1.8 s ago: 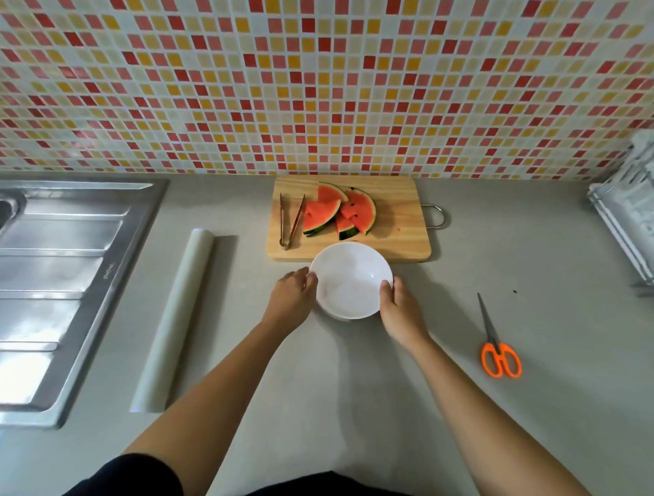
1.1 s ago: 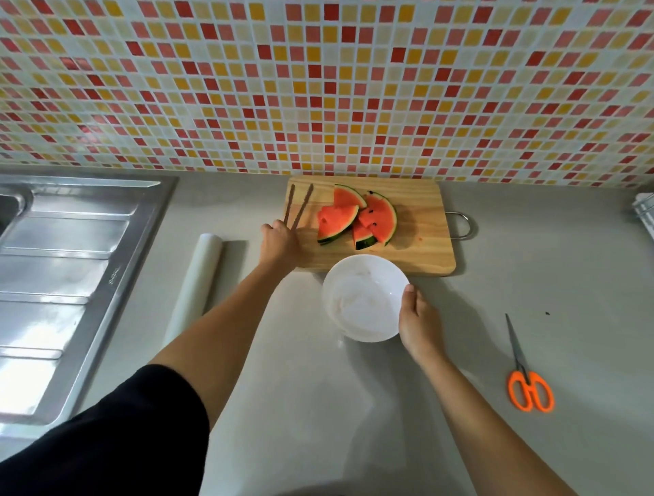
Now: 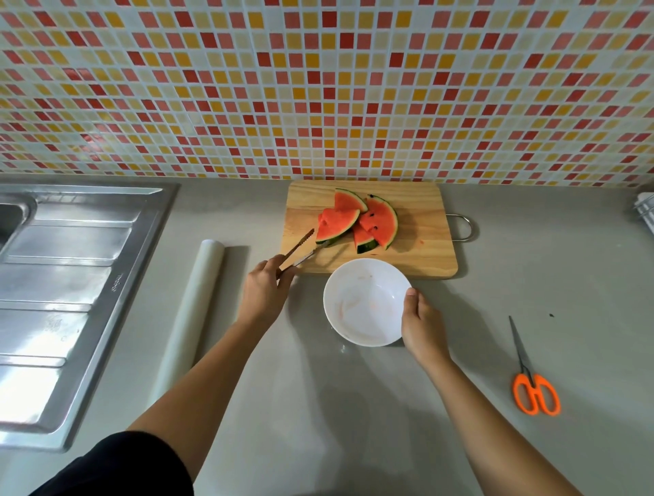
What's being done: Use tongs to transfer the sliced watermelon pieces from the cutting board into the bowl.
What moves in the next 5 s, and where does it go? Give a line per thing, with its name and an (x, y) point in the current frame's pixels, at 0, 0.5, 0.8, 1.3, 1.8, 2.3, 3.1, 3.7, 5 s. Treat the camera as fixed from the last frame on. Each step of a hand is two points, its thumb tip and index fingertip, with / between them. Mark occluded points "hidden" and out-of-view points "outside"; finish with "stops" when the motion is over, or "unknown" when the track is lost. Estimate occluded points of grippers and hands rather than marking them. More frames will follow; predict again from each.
metal tongs: (299, 256) (289, 253) (298, 249) (297, 241) (306, 243) (296, 264) (321, 288) (340, 300) (350, 213)
large watermelon slice: (336, 224) (336, 224) (336, 224) (340, 218) (344, 211) (348, 239) (375, 307) stops
left hand: (292, 266)/(286, 261) (277, 258)/(280, 267) (288, 255)/(292, 263) (283, 249)/(286, 257) (293, 253)/(294, 259) (272, 274)/(281, 280) (319, 284)/(300, 288) (338, 311)/(342, 285) (338, 223)/(337, 212)
right hand: (412, 291)/(398, 295) (412, 292)/(398, 295) (412, 291)/(398, 300) (411, 291)/(396, 299) (412, 291)/(396, 296) (416, 290)/(398, 300) (417, 290)/(399, 307) (416, 290)/(402, 309) (422, 293)/(409, 316)

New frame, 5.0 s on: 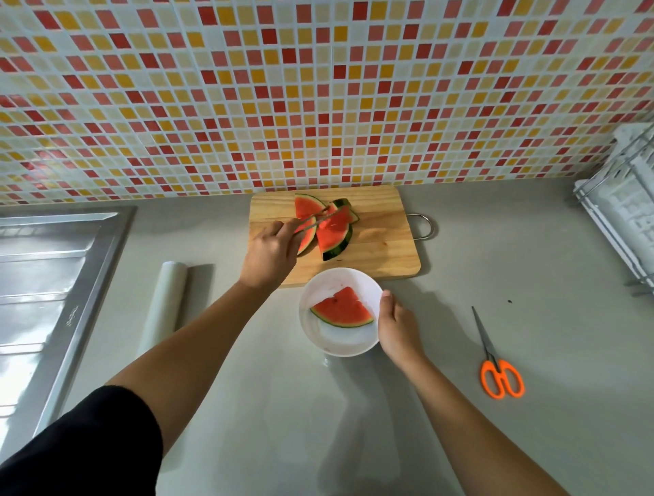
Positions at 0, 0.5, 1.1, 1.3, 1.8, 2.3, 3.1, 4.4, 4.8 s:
metal tongs: (310, 222) (287, 224) (279, 276) (293, 304) (294, 297) (308, 302) (300, 308) (318, 320) (312, 309)
large seeded watermelon slice: (336, 222) (320, 215) (325, 265) (338, 301) (342, 297) (343, 308) (340, 310) (340, 317) (341, 317)
left hand: (299, 232)/(297, 222) (276, 231)/(280, 235) (257, 295)/(266, 297) (271, 318)/(277, 322) (277, 303)/(283, 310) (291, 302)/(288, 323) (293, 326)/(275, 325) (303, 339)/(303, 307) (294, 322)/(288, 295)
right hand: (387, 293)/(378, 317) (386, 293)/(377, 317) (385, 291)/(373, 314) (386, 291)/(370, 312) (386, 290)/(370, 313) (386, 289)/(372, 313) (385, 289)/(370, 311) stops

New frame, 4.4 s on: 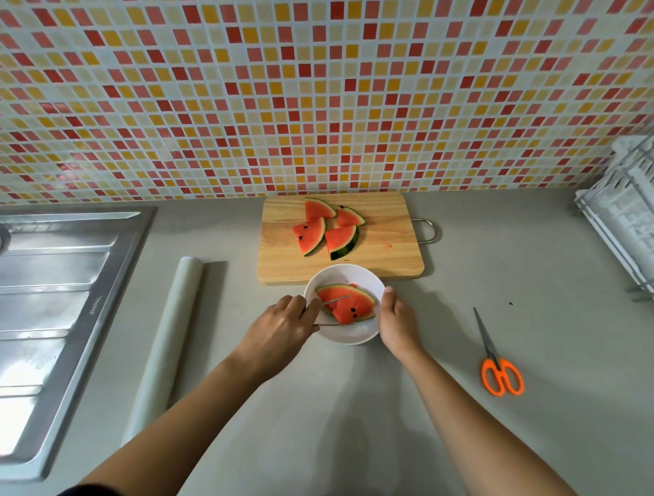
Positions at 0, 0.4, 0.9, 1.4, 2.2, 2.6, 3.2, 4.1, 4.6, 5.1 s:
metal tongs: (325, 313) (320, 301) (294, 263) (289, 259) (282, 256) (281, 246) (300, 309) (300, 312) (292, 241) (296, 224)
medium seeded watermelon slice: (311, 234) (311, 234) (311, 234) (307, 230) (304, 231) (295, 224) (344, 296) stops
left hand: (311, 330)/(312, 300) (303, 313)/(298, 288) (290, 277)/(279, 267) (284, 271)/(272, 262) (279, 261)/(273, 262) (271, 264)/(277, 270) (294, 317)/(295, 296) (290, 313)/(294, 295) (281, 250)/(278, 241) (289, 228)/(285, 232)

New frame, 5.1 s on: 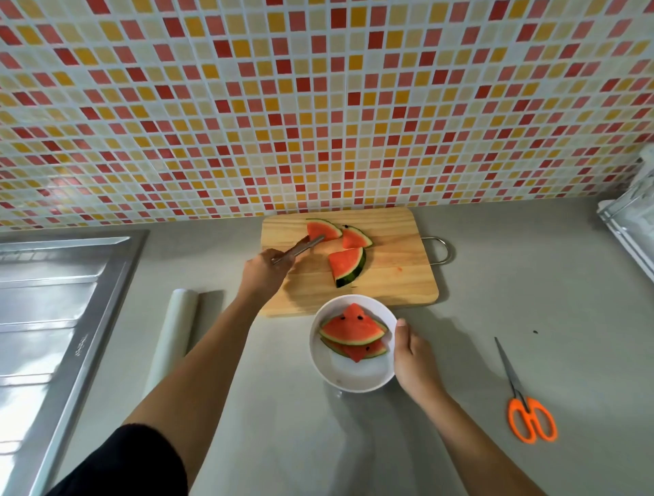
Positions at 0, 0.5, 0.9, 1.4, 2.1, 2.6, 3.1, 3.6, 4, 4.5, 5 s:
metal tongs: (297, 250) (278, 237) (282, 241) (296, 247) (294, 249) (295, 251) (293, 251) (303, 253) (312, 249) (313, 248) (302, 248)
left hand: (290, 255)/(286, 258) (269, 244)/(268, 232) (269, 248)/(271, 241) (285, 257)/(283, 241) (283, 257)/(284, 244) (281, 257)/(282, 246) (282, 258)/(283, 246) (296, 267)/(291, 249) (306, 260)/(297, 239) (307, 258)/(299, 246) (297, 255)/(293, 248)

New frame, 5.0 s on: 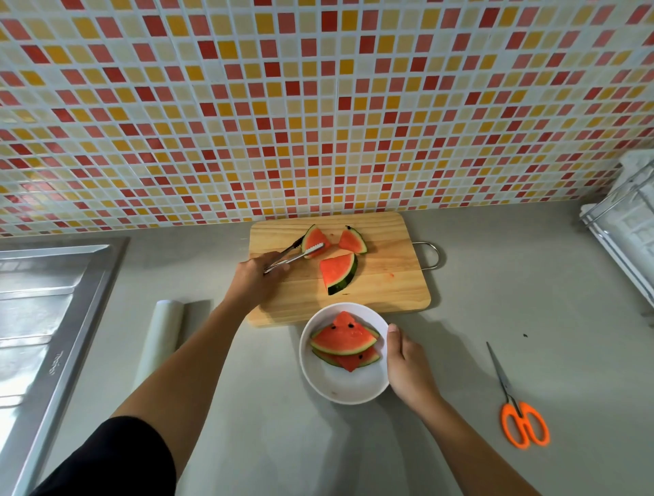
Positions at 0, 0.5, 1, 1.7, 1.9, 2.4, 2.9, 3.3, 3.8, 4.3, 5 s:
metal tongs: (292, 255) (278, 261) (319, 369) (310, 330) (313, 269) (337, 239) (327, 237) (319, 235) (287, 246) (291, 242) (299, 285)
white bowl: (345, 353) (344, 351) (345, 349) (345, 349) (352, 352) (358, 359) stops
triangular watermelon wedge: (316, 241) (309, 248) (359, 372) (379, 384) stops
small watermelon wedge: (352, 240) (352, 240) (352, 240) (352, 240) (352, 240) (352, 240) (358, 239) (325, 238) (303, 246) (301, 245) (328, 277)
left hand: (288, 262)/(283, 255) (271, 274)/(274, 269) (302, 384)/(313, 349) (299, 343)/(297, 305) (309, 277)/(298, 264) (334, 241)/(319, 250) (355, 241)/(343, 245) (304, 237)/(297, 240) (283, 250)/(274, 240) (285, 243)/(274, 240) (285, 290)/(289, 294)
right hand: (392, 326)/(381, 350) (392, 325)/(383, 353) (392, 321)/(379, 347) (393, 321)/(377, 345) (399, 324)/(383, 349) (404, 333)/(396, 356) (404, 331)/(395, 355) (405, 331)/(393, 354) (405, 329)/(392, 353) (404, 330)/(388, 347) (406, 330)/(399, 359)

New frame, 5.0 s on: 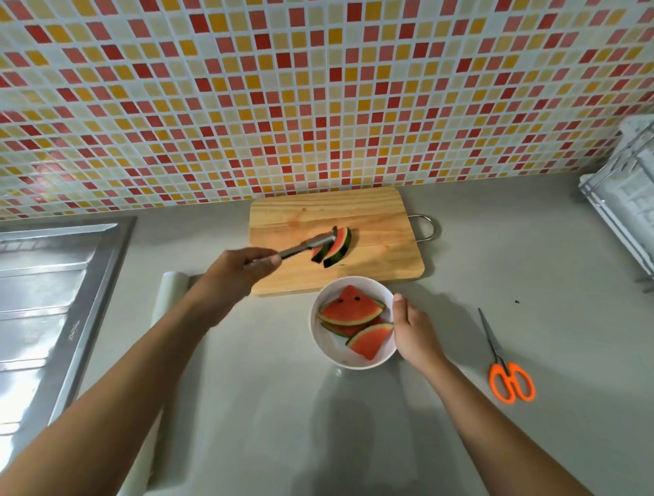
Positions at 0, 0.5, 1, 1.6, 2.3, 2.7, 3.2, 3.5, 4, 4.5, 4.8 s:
metal tongs: (293, 251) (314, 322) (304, 316) (307, 334) (307, 272) (306, 264) (306, 260) stops
small watermelon wedge: (323, 246) (336, 312) (335, 316) (336, 334) (337, 339) stops
watermelon wedge with dark rind: (339, 245) (339, 245) (339, 245) (339, 245) (339, 245) (329, 240) (331, 239) (332, 238) (333, 235) (332, 233) (327, 232)
left hand: (280, 255)/(284, 260) (301, 349)/(298, 317) (296, 321)/(295, 304) (302, 336)/(303, 309) (297, 284)/(286, 270) (300, 276)/(289, 262) (298, 270)/(291, 258) (302, 271)/(291, 260) (303, 269)/(293, 266) (306, 265)/(296, 267) (298, 268)/(294, 279)

